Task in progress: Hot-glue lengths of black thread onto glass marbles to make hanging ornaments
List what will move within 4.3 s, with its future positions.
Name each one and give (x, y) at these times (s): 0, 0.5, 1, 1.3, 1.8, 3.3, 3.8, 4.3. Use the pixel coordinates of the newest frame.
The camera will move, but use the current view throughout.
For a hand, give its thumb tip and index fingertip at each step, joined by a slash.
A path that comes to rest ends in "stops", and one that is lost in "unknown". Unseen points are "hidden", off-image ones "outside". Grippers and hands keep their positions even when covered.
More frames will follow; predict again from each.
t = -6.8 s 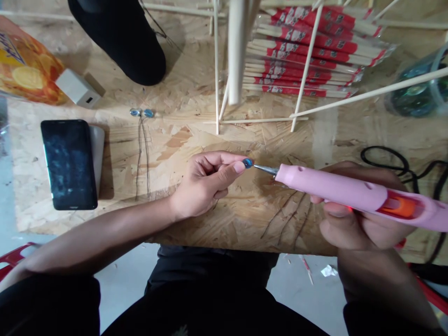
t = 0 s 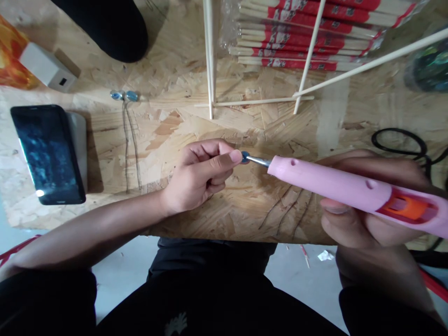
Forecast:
pink hot glue gun: (363, 193) (364, 192) (362, 195) (363, 196) (363, 200) hidden (377, 215) hidden
left hand: (257, 153)/(223, 170) (252, 150)/(224, 170) (254, 153)/(222, 170) (258, 153)/(228, 169) (255, 152)/(228, 170) (258, 157)/(232, 171) (254, 158)/(234, 169) (251, 162)/(229, 172)
right hand: (295, 207)/(309, 178) (293, 210)/(313, 175) (298, 209)/(311, 177) (315, 200)/(309, 179) (311, 208)/(318, 180) unknown

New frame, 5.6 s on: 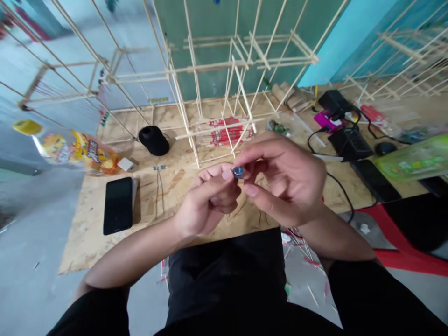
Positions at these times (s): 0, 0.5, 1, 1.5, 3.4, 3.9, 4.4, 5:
blue glass marble with black thread: (238, 173) (238, 114) (223, 117) (228, 135) (231, 112) (202, 126) (172, 140) (185, 140)
left hand: (239, 170)/(242, 184) (208, 102)/(237, 150) (227, 115)/(226, 144) (233, 133)/(229, 156) unknown
right hand: (238, 198)/(239, 163) (228, 139)/(234, 126) (214, 140)/(220, 123) (223, 142)/(224, 138) (230, 127)/(232, 119) (217, 143)/(213, 125) (210, 155)/(202, 130) (199, 159)/(194, 144)

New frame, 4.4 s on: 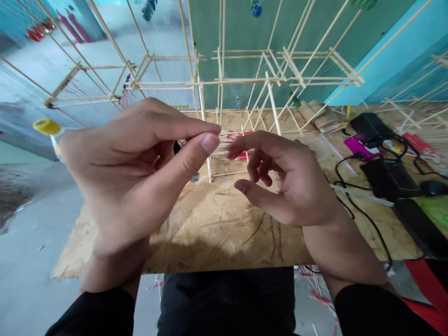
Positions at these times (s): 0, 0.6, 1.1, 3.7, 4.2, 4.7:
blue glass marble with black thread: (195, 177) (211, 176) (215, 173) (181, 176) stops
left hand: (211, 138)/(221, 122) (216, 141)/(234, 132) (214, 139)/(232, 130) unknown
right hand: (232, 185)/(227, 155) (218, 187)/(214, 167) (218, 185)/(222, 177) (179, 179)/(179, 175) (205, 193)/(200, 194) (281, 200)/(277, 199)

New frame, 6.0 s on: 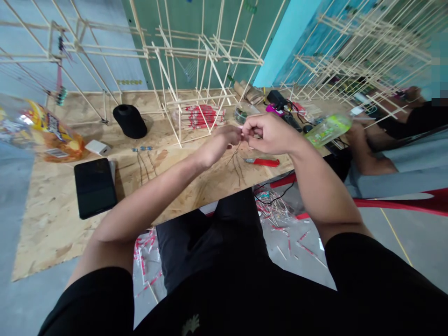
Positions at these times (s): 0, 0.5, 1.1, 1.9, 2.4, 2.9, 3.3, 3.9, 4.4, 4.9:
dark blue glass marble: hidden hidden hidden hidden hidden hidden hidden (220, 71) (214, 81) (213, 80)
length of black thread: (237, 149) (242, 139) (239, 136) hidden hidden hidden hidden hidden hidden hidden
left hand: (238, 140)/(245, 136) (239, 139)/(231, 139) (239, 140)/(235, 142) (232, 138)/(228, 144) (231, 137)/(226, 146) (232, 135)/(227, 144) (237, 129)/(233, 135) (210, 79)/(214, 81) (206, 83)/(212, 85) (207, 88)/(214, 90)
right hand: (249, 142)/(248, 141) (242, 140)/(248, 138) (238, 139)/(236, 141) (260, 102)/(257, 104) (244, 122)/(247, 122) (246, 116)/(249, 117) (260, 94)/(267, 91) (221, 81)/(215, 62) (210, 87)/(210, 65) (213, 80)/(212, 65)

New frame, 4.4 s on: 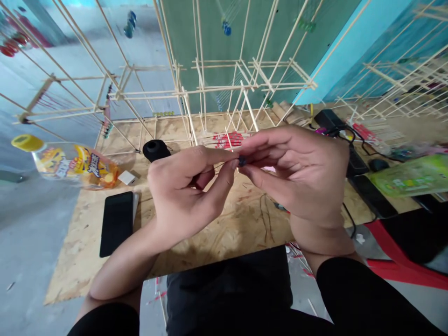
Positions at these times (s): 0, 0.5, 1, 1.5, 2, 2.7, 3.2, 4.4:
dark blue glass marble: (242, 161) (241, 159) (248, 165) (259, 177) (266, 186) (261, 183) (257, 178) (266, 181)
left hand: (232, 160)/(240, 162) (233, 163)/(242, 166) (260, 173)/(250, 159) (269, 190)/(265, 172) (274, 198)/(272, 180) (280, 198)/(267, 181) (262, 190)/(265, 170) (277, 191)/(268, 180)
right hand: (236, 168)/(239, 147) (241, 160)/(242, 152) (247, 169)/(249, 164) (259, 188)/(266, 158) (267, 191)/(266, 185) (263, 189)/(266, 188) (258, 184)/(279, 168) (323, 212)/(320, 212)

